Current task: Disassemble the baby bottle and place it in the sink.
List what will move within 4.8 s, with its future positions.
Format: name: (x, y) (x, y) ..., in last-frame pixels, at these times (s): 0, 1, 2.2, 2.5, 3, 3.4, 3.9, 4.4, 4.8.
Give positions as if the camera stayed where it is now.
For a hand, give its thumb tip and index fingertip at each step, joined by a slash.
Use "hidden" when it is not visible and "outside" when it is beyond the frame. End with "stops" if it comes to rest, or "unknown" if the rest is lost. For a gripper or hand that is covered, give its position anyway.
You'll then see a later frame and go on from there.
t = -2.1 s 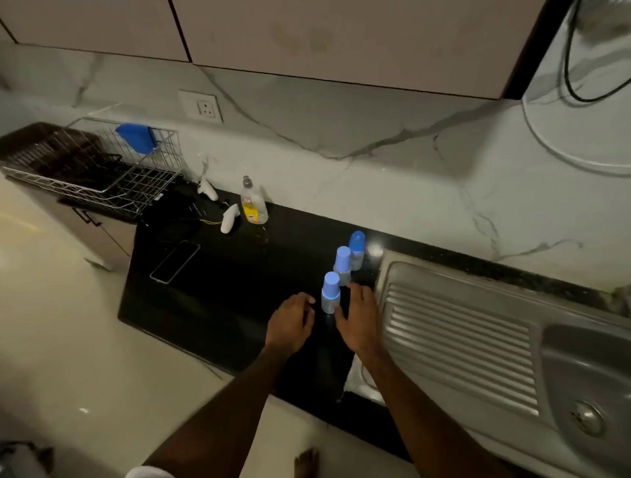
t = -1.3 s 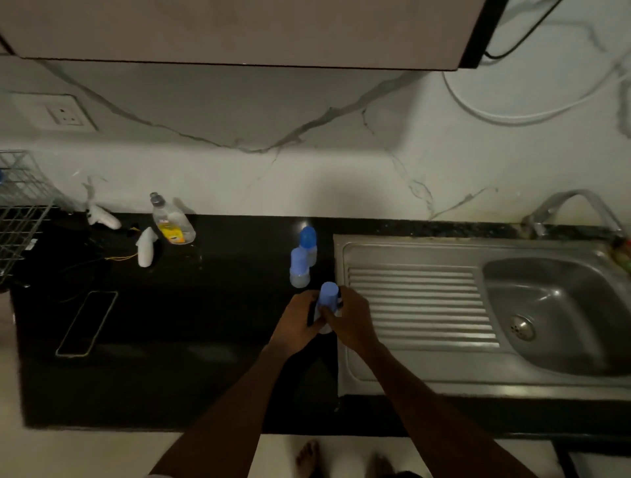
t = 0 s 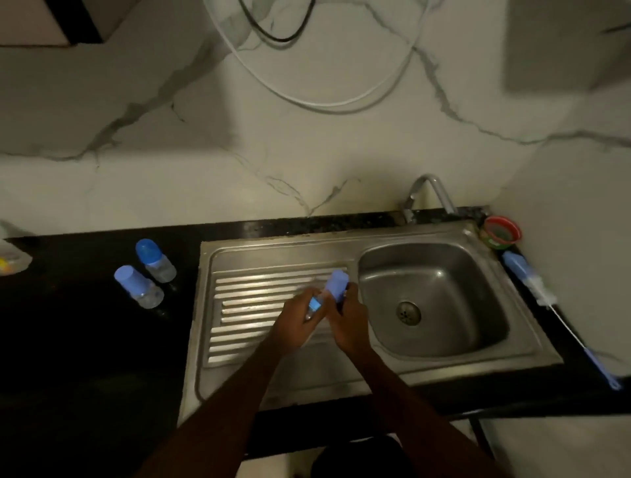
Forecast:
small clear baby bottle body: (310, 315) hidden (438, 296) (440, 297) (436, 293) (430, 295) (434, 291) (434, 300) (439, 307)
periwinkle bottle cap: (336, 284) (425, 299) (415, 317) stops
sky-blue screw ring: (315, 305) (401, 295) (428, 296) (431, 296) (432, 292) (423, 296) (428, 289) (423, 300) (432, 306)
clear silicone nipple: hidden (398, 287) (421, 296) (425, 297) hidden hidden hidden (417, 301) hidden
left hand: (328, 301)/(325, 299) (411, 298)/(398, 290) (434, 307)/(428, 292) (434, 305)/(427, 292) (439, 294)/(426, 295) (433, 286)/(416, 302) (435, 292)/(421, 290) (428, 289)/(414, 305) (440, 309)/(433, 296)
right hand: (327, 295)/(329, 294) (423, 306)/(431, 298) (435, 310)/(433, 290) (436, 312)/(436, 294) (428, 305)/(428, 293) (426, 305)/(423, 285) (424, 302)/(427, 285) (428, 313)/(423, 294) (432, 319)/(430, 303)

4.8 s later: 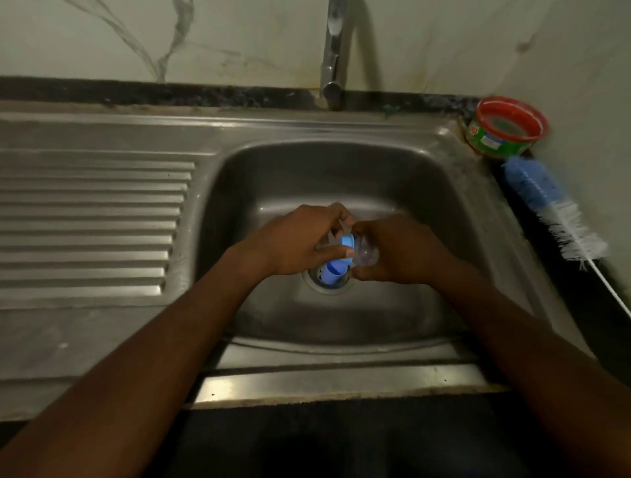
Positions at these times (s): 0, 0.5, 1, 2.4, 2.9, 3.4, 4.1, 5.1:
small clear baby bottle body: (366, 252) (360, 245) (353, 256) (352, 255) (360, 242) (373, 241) (365, 249) (378, 246)
sky-blue screw ring: (347, 246) (340, 233) (331, 248) (327, 251) (332, 241) (326, 240) (329, 246) (323, 245)
left hand: (353, 249)/(351, 227) (345, 235)/(341, 211) (332, 248)/(325, 233) (330, 244)/(325, 230) (335, 243)/(324, 222) (328, 252)/(327, 220) (329, 254)/(331, 227) (319, 256)/(327, 227)
right hand: (344, 271)/(350, 244) (342, 254)/(352, 232) (331, 266)/(340, 243) (358, 267)/(345, 234) (361, 263)/(352, 224) (378, 264)/(366, 220) (367, 271)/(355, 227) (387, 269)/(362, 242)

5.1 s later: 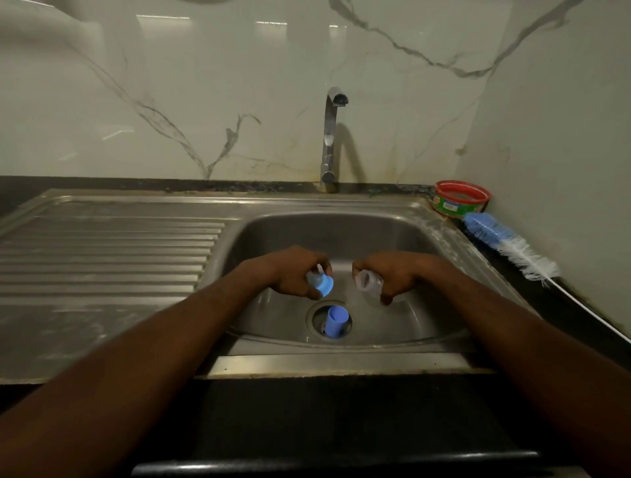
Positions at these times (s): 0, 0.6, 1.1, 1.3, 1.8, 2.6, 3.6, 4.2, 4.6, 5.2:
small clear baby bottle body: (372, 284) (373, 303) (342, 308) stops
sky-blue screw ring: (324, 285) (327, 282) (328, 266) (330, 259) (332, 252) (326, 234) (327, 235) (328, 220) (335, 230) (332, 238)
clear silicone nipple: (314, 278) (315, 276) (332, 258) (334, 257) (335, 258) (330, 263) (332, 270) (332, 256) stops
left hand: (321, 293)/(327, 271) (322, 289)/(324, 272) (329, 276)/(330, 255) (335, 274)/(336, 254) (333, 257)/(332, 241) (328, 253)/(328, 246) (325, 250)/(323, 251) (327, 239)/(328, 237) (334, 255)/(332, 244) (336, 255)/(326, 247)
right hand: (382, 304)/(357, 281) (367, 311)/(351, 283) (347, 246)/(347, 246) (332, 256)/(333, 253) (337, 248)/(335, 246) (325, 259)/(333, 251) (325, 270)/(328, 248) (328, 250)/(333, 240) (331, 251)/(338, 250) (330, 255)/(330, 245)

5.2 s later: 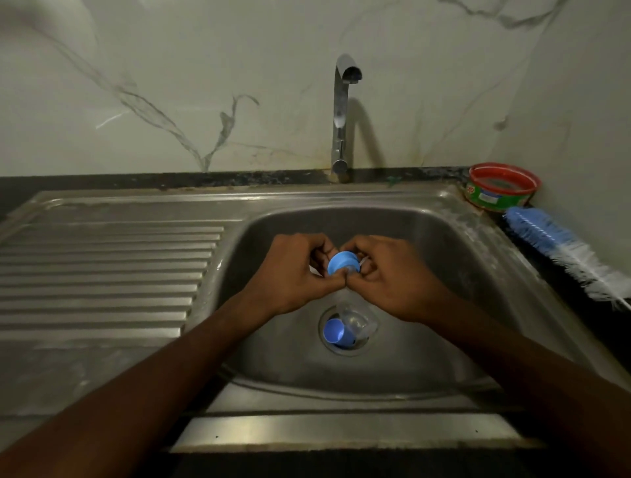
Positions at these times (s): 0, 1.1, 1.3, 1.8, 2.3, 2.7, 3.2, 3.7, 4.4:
sky-blue screw ring: (344, 264) (350, 269) (348, 265) (346, 272) (351, 271) (357, 289) (386, 346) stops
clear silicone nipple: (345, 271) (351, 271) (349, 269) (366, 300) hidden hidden hidden hidden hidden
left hand: (350, 272)/(338, 261) (351, 270)/(345, 255) (353, 269)/(343, 249) (355, 268)/(346, 254) (346, 263)/(344, 254) (351, 292)/(346, 271) (312, 267)/(310, 259) (19, 234)/(20, 232) outside
right hand: (343, 271)/(343, 258) (347, 265)/(354, 255) (346, 269)/(354, 254) (357, 268)/(360, 263) (347, 284)/(352, 260) (354, 302)/(352, 279) (369, 307)/(362, 285) (215, 284)/(211, 268) outside

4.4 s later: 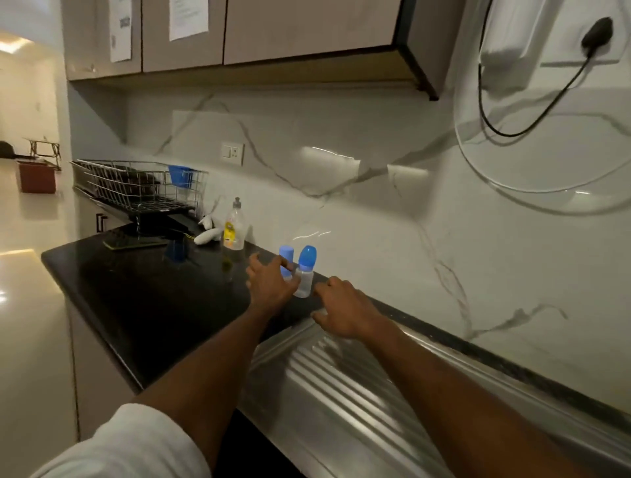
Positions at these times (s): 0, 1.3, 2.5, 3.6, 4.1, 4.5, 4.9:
wide clear baby bottle body: (286, 281) hidden outside outside outside outside outside
periwinkle bottle cap: (286, 255) (342, 343) outside outside stops
periwinkle screw ring with nipple: (286, 270) hidden outside outside outside outside outside
left hand: (299, 276)/(287, 268) (327, 335)/(324, 328) outside outside outside outside outside
right hand: (311, 311)/(315, 290) (341, 354)/(347, 321) outside outside outside outside outside

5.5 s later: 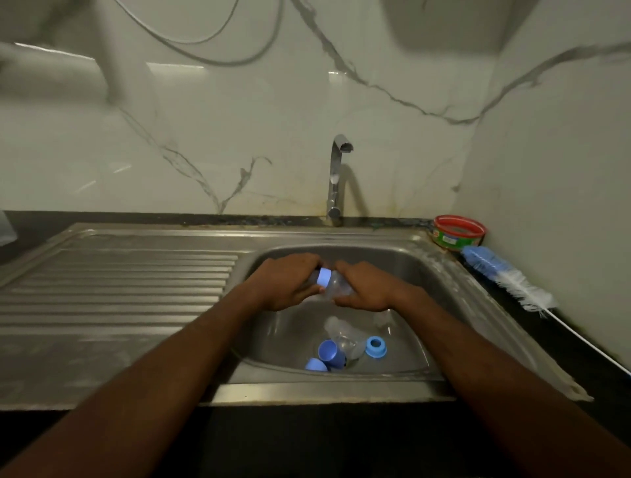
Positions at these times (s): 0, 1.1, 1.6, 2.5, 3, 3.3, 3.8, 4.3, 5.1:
wide clear baby bottle body: (339, 284) (340, 284) (356, 277) (352, 303) (373, 355) stops
periwinkle screw ring with nipple: (323, 278) (328, 282) (340, 273) (321, 289) (327, 277) (334, 266) stops
left hand: (326, 285)/(322, 269) (323, 269)/(316, 267) (349, 286)/(351, 261) (329, 298)/(319, 282) (332, 290)/(331, 269) (334, 272)/(335, 250) (338, 265)/(339, 262) (333, 258)/(329, 269) (334, 261)/(341, 260)
right hand: (332, 300)/(335, 270) (332, 304)/(337, 288) (341, 293)/(345, 272) (346, 328)/(354, 310) (339, 275)/(333, 277) (334, 262)/(336, 260) (336, 265)/(341, 259) (333, 262)/(329, 257) (330, 262)/(337, 257)

